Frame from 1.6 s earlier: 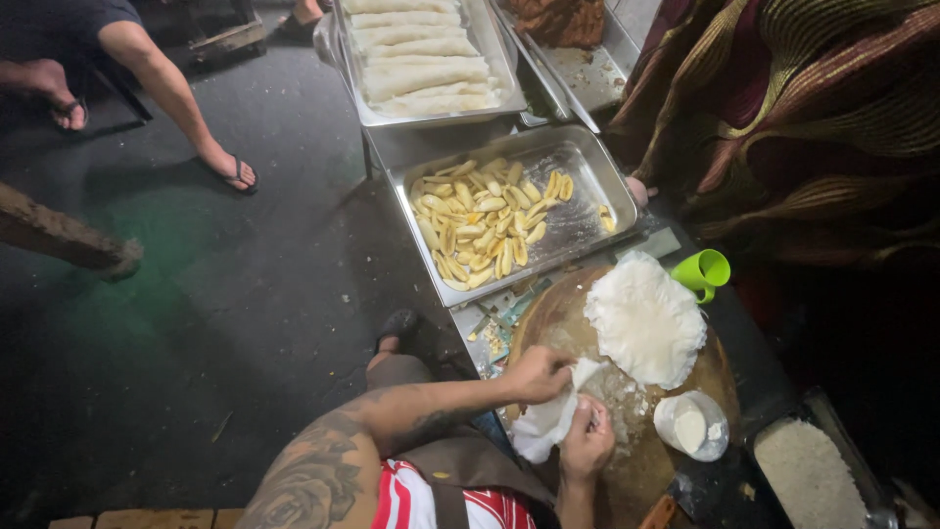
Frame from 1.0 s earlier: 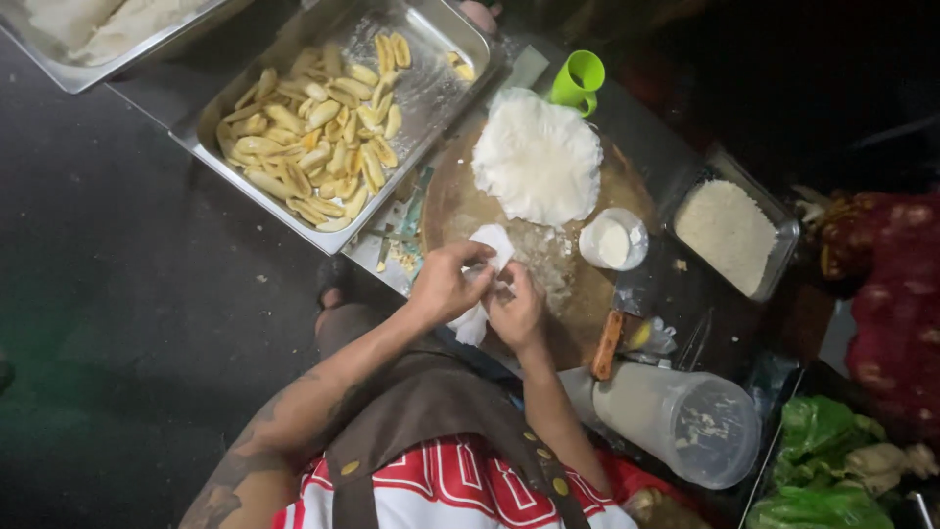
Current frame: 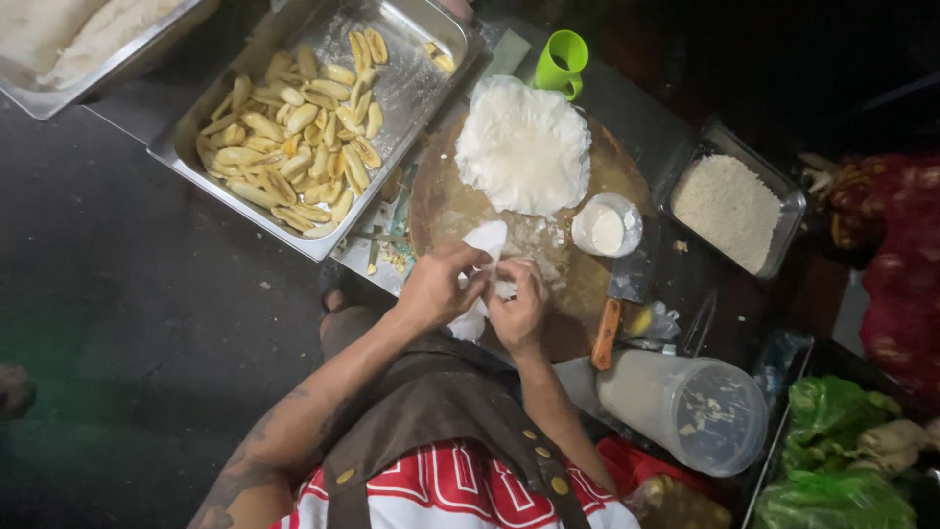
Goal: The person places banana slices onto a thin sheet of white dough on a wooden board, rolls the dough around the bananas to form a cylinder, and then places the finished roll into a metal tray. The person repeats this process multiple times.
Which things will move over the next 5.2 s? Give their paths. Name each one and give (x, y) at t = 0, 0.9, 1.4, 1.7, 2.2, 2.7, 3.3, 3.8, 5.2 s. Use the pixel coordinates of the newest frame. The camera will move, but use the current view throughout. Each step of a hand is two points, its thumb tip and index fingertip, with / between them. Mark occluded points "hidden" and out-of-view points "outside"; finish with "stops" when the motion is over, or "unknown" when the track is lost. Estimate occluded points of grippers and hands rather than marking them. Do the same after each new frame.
thin white dough sheet: (479, 276) (485, 314) (487, 319) (509, 281) (504, 287) (506, 272) (493, 267) (494, 265) (481, 291)
left hand: (484, 276)/(489, 261) (496, 291)/(493, 291) (486, 293)/(487, 289) (512, 314)/(500, 278) (494, 306)/(490, 295) (494, 292)/(496, 259) (481, 274)/(483, 265) (486, 280)/(480, 271) (474, 275)/(483, 276)
right hand: (491, 278)/(498, 265) (499, 283)/(501, 286) (507, 285)/(509, 286) (525, 292)/(526, 271) (517, 293)/(518, 290) (509, 285)/(514, 276) (485, 280)/(490, 274) (502, 271)/(500, 269) (499, 265)/(499, 271)

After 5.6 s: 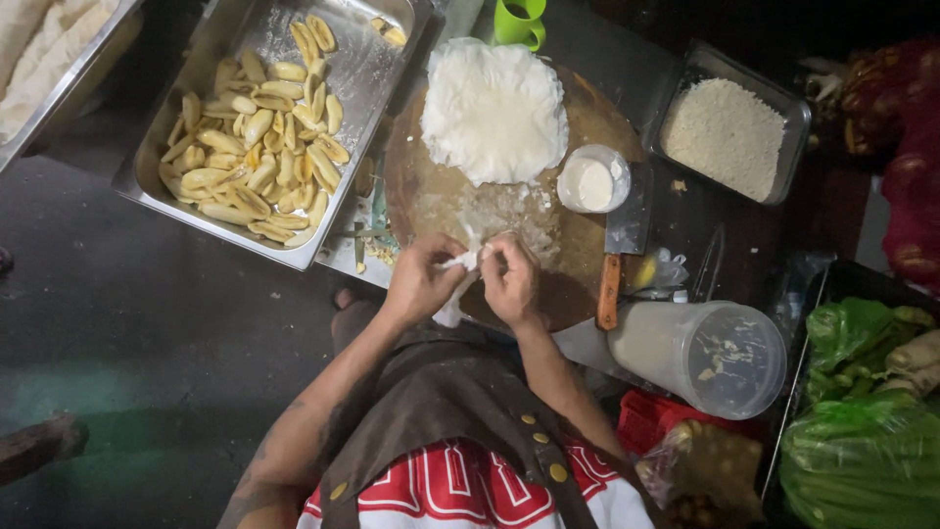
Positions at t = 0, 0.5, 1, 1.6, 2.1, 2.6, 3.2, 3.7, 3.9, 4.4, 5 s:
thin white dough sheet: (463, 272) (478, 237) (479, 234) (470, 249) (468, 262) (472, 276) (474, 249) (473, 249) (466, 248) (470, 259) (463, 272)
left hand: (465, 268)/(463, 257) (468, 259)/(476, 245) (468, 256)/(469, 247) (479, 266)/(465, 244) (460, 250)/(457, 254) (452, 251)/(446, 254) (471, 259)/(469, 255) (447, 241)/(450, 241) (478, 262)/(460, 233) (439, 244)/(433, 242) (441, 255)/(438, 252)
right hand: (490, 246)/(487, 255) (490, 252)/(493, 255) (478, 246)/(486, 247) (479, 249)/(479, 246) (490, 248)/(491, 259) (498, 248)/(504, 259) (481, 264)/(485, 248) (507, 247)/(501, 242) (497, 245)/(497, 236) (513, 244)/(508, 241) (486, 247)/(480, 250)

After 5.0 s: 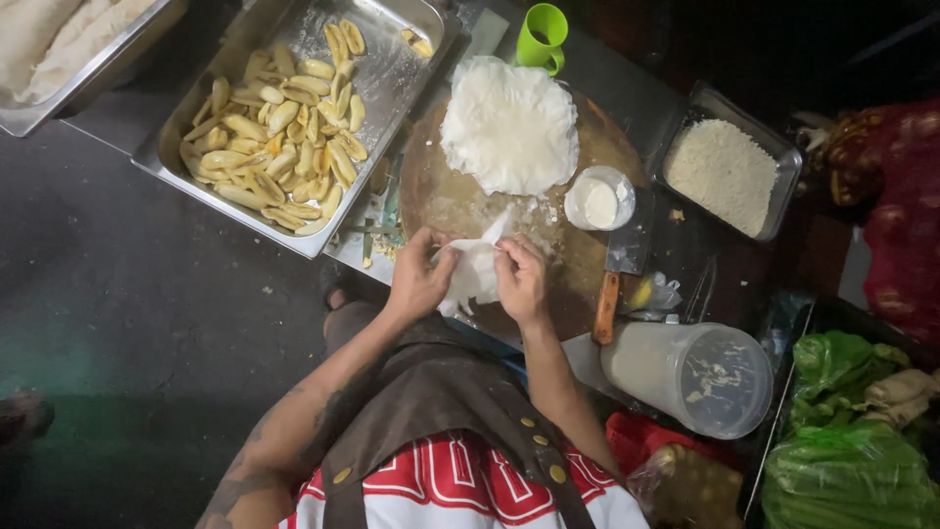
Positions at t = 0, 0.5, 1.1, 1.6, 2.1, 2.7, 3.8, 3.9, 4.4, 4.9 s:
thin white dough sheet: (473, 269) (475, 260) (483, 247) (476, 243) (477, 260) (468, 288) (475, 270) (472, 265) (471, 278) (476, 266)
left hand: (453, 250)/(451, 247) (477, 256)/(470, 251) (472, 251)/(465, 249) (481, 259)/(471, 233) (477, 251)/(474, 245) (479, 254)/(467, 238) (477, 252)/(480, 242) (469, 244)/(474, 240) (472, 251)/(465, 243) (460, 237)/(467, 226)
right hand: (496, 247)/(490, 249) (490, 261)/(481, 250) (483, 263)/(485, 241) (492, 255)/(489, 262) (491, 262)/(491, 273) (495, 264)/(483, 253) (483, 251)/(485, 239) (487, 249)/(485, 237) (493, 247)/(484, 246) (509, 250)/(501, 240)

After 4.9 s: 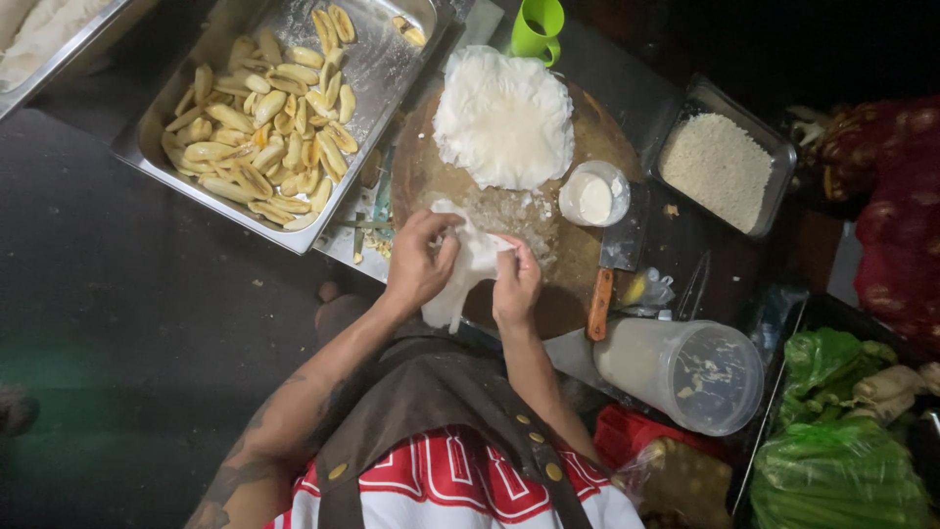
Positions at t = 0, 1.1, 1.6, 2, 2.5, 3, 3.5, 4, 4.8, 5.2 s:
thin white dough sheet: (470, 264) (466, 259) (466, 258) (465, 265) (475, 242) (479, 263) (472, 249) (472, 275) (586, 270) (579, 268)
thin white dough sheet: hidden hidden hidden hidden hidden hidden hidden hidden (345, 166) (484, 237)
left hand: (454, 235)/(461, 224) (476, 255)/(463, 235) (448, 231)/(439, 228) (478, 247)/(459, 247) (437, 212)/(428, 230) (467, 250)/(472, 243) (474, 264)/(463, 210) (472, 241)/(467, 236) (393, 197)/(386, 193) (454, 214)/(448, 199)
right hand: (503, 248)/(496, 237) (477, 243)/(470, 245) (493, 249)/(482, 249) (481, 251)/(474, 250) (521, 245)/(522, 243) (469, 254)/(502, 217) (481, 235)/(488, 260) (486, 244)/(488, 259) (590, 254)/(593, 264) (599, 267)/(599, 269)

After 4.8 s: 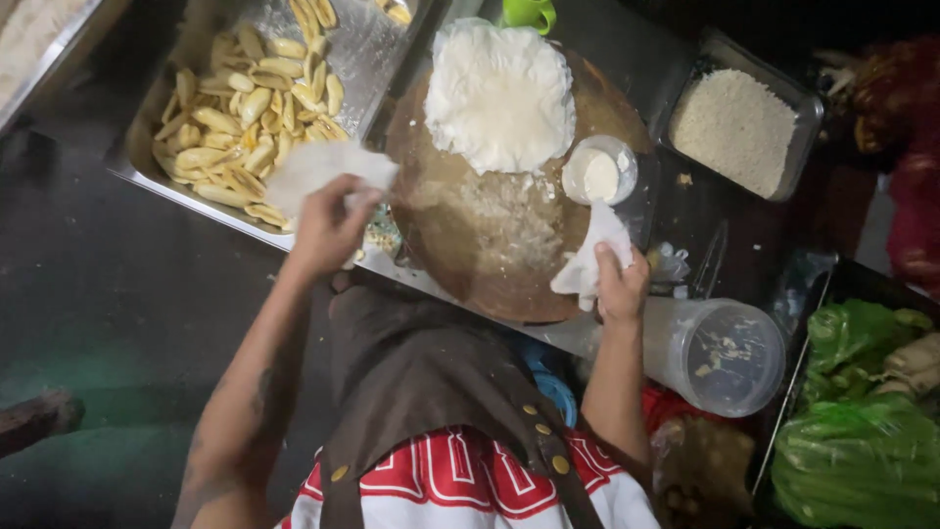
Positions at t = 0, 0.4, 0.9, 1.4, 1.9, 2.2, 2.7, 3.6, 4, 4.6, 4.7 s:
thin white dough sheet: (593, 256) (581, 248) (530, 193) (492, 226) (450, 183) (478, 214) stops
thin white dough sheet: (326, 173) (484, 233) (455, 225) (426, 211) stops
handful of banana slices: hidden hidden hidden hidden hidden hidden hidden (303, 133) (297, 134) (332, 138) (365, 152)
left hand: (383, 198)/(376, 194) (452, 207)/(445, 191) (426, 223)/(421, 182) (411, 220)/(417, 181) (384, 227)/(379, 201) (310, 229)/(307, 202) (226, 235)/(216, 220) (211, 224)/(200, 208) (218, 236)/(206, 219) (240, 237)/(229, 222) (253, 223)/(239, 198)
right hand: (597, 239)/(600, 249) (605, 252)/(606, 254) (592, 216)/(605, 203) (522, 273)/(537, 276) (468, 240)/(483, 214) (390, 195)/(392, 172) (320, 157)/(307, 124) (302, 151)/(301, 121) (300, 154)/(291, 129) (331, 152)/(322, 122) (364, 167)/(349, 137)

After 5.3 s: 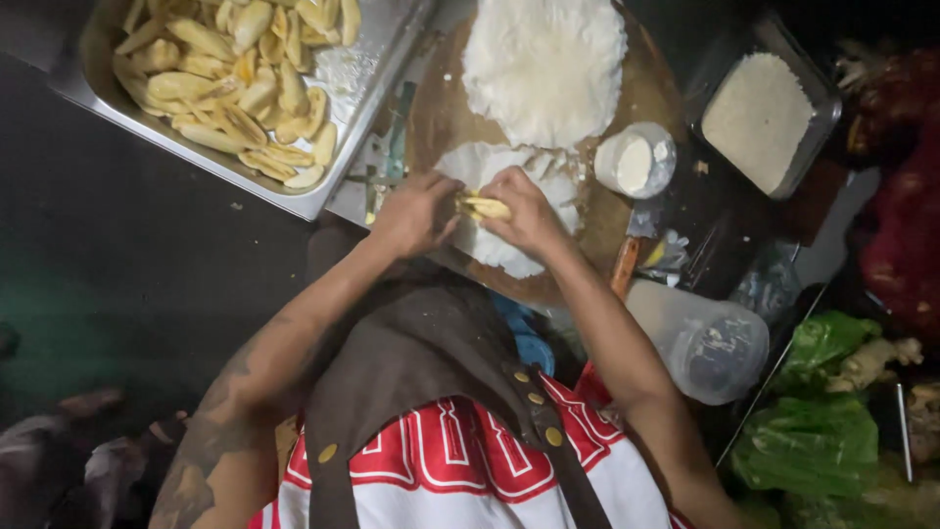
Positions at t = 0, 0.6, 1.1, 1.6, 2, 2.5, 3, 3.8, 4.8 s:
handful of banana slices: (483, 207) (505, 221) (515, 223) (498, 222) (495, 226) (502, 235) (497, 234) (519, 230) (499, 236)
left hand: (456, 223)/(457, 191) (474, 210)/(484, 203) (484, 226)/(491, 206) (473, 219)/(482, 207) (469, 229)/(477, 218) (476, 235)/(487, 218) (470, 241)/(483, 225) (503, 243)/(512, 226) (476, 240)/(492, 224)
right hand: (477, 222)/(478, 196) (526, 237)/(523, 218) (523, 242)/(532, 209) (498, 232)/(502, 211) (488, 235)/(495, 215) (506, 243)/(509, 227) (513, 241)/(504, 230) (563, 240)/(558, 223) (518, 253)/(521, 229)

